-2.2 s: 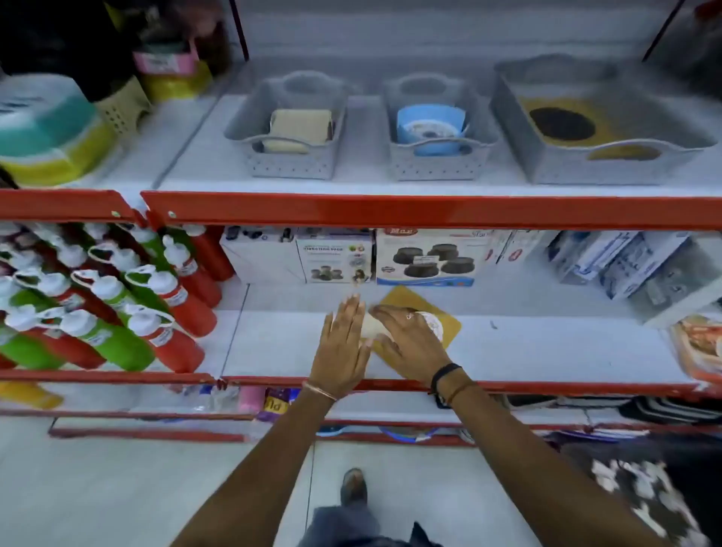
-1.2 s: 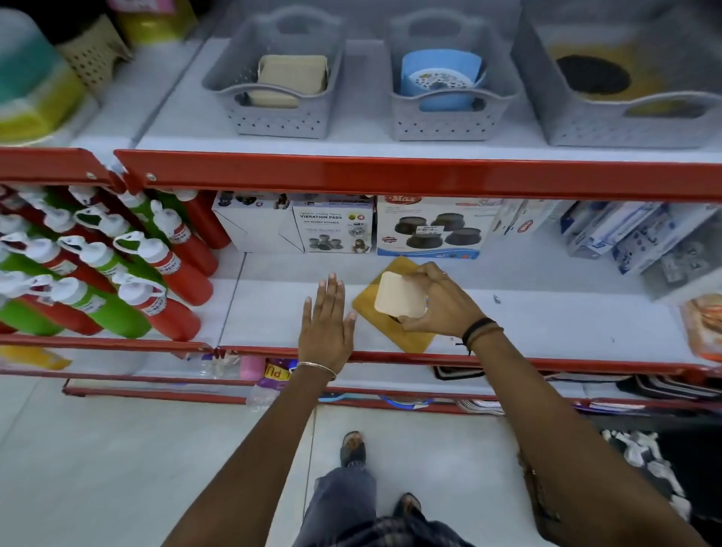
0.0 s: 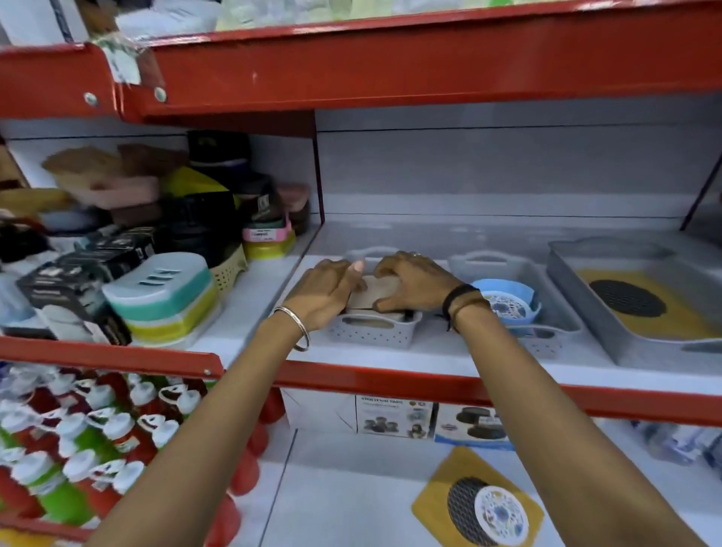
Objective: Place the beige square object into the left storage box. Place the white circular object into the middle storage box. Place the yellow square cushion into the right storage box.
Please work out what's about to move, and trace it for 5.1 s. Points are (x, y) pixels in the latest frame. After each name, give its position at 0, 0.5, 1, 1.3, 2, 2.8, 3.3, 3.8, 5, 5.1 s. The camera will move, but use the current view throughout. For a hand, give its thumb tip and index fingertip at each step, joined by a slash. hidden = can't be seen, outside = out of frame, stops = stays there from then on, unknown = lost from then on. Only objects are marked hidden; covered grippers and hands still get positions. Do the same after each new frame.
white round patterned coaster: (501, 515) (501, 515) (501, 515) (502, 516) (501, 524) (573, 346) (503, 293) (507, 305) stops
left hand: (361, 259)/(366, 290) (376, 267)/(373, 276) (478, 454)/(482, 433) (484, 523)/(469, 491) (480, 540)/(460, 493) (515, 362)/(502, 302) (486, 288)/(492, 289) (510, 289)/(507, 294) (447, 509)/(428, 474) (443, 500)/(424, 483)
right hand: (373, 306)/(375, 277) (392, 274)/(389, 261) (506, 470)/(496, 453) outside/(507, 517) outside/(510, 510) (589, 395)/(575, 332) (499, 310)/(503, 292) (531, 283)/(521, 274) outside outside

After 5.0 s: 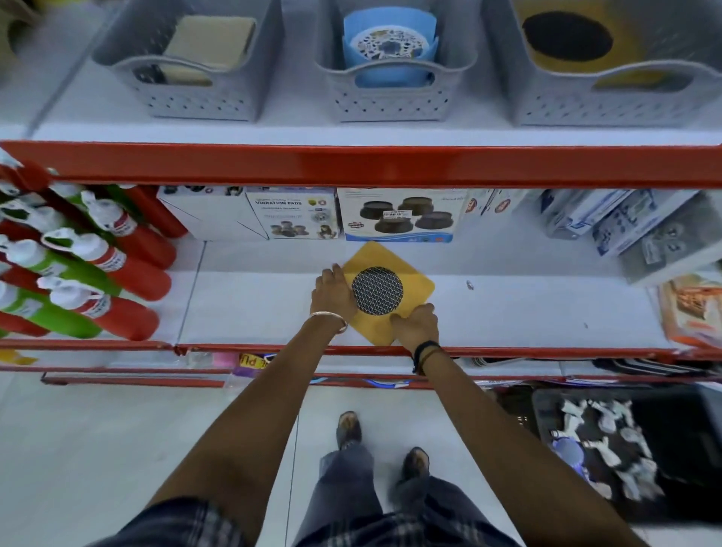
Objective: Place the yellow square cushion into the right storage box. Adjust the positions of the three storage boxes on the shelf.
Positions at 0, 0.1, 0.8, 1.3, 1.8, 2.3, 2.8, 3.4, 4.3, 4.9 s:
yellow square mat with black mesh circle: (378, 291) (378, 291) (410, 303) (553, 187) outside (614, 33) (588, 23) (570, 26) stops
left hand: (346, 292)/(332, 267) (344, 286)/(330, 275) (357, 329)/(348, 316) (428, 247)/(433, 234) outside (620, 73)/(573, 89) (553, 68)/(561, 51) outside (379, 54)/(385, 20) outside
right hand: (393, 319)/(415, 312) (398, 316)/(413, 315) (460, 310)/(465, 294) (659, 201)/(691, 155) outside (627, 59)/(619, 68) (604, 71)/(605, 44) outside (430, 9)/(406, 9) outside

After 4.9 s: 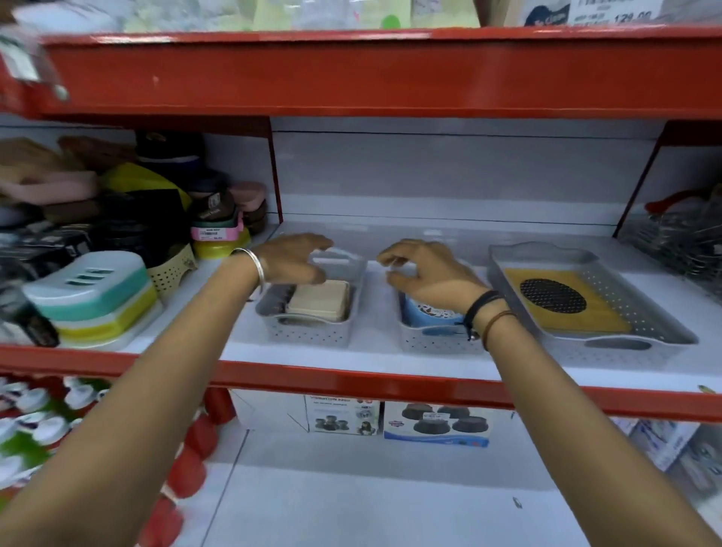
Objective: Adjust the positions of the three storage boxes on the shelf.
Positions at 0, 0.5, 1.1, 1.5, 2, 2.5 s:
small grey perforated basket: (315, 300) (315, 300) (316, 302) (310, 301) (317, 324) (330, 331)
small grey perforated basket: (438, 315) (438, 315) (438, 315) (435, 304) (448, 325) (468, 326)
left hand: (327, 277)/(336, 243) (298, 317)/(309, 284) (285, 282)/(293, 266) (319, 316)/(317, 329) (309, 345)/(327, 354) (496, 367)/(497, 346)
right hand: (385, 272)/(377, 257) (329, 313)/(332, 276) (345, 275)/(347, 262) (422, 317)/(434, 333) (431, 353)/(445, 366) (585, 315)/(582, 309)

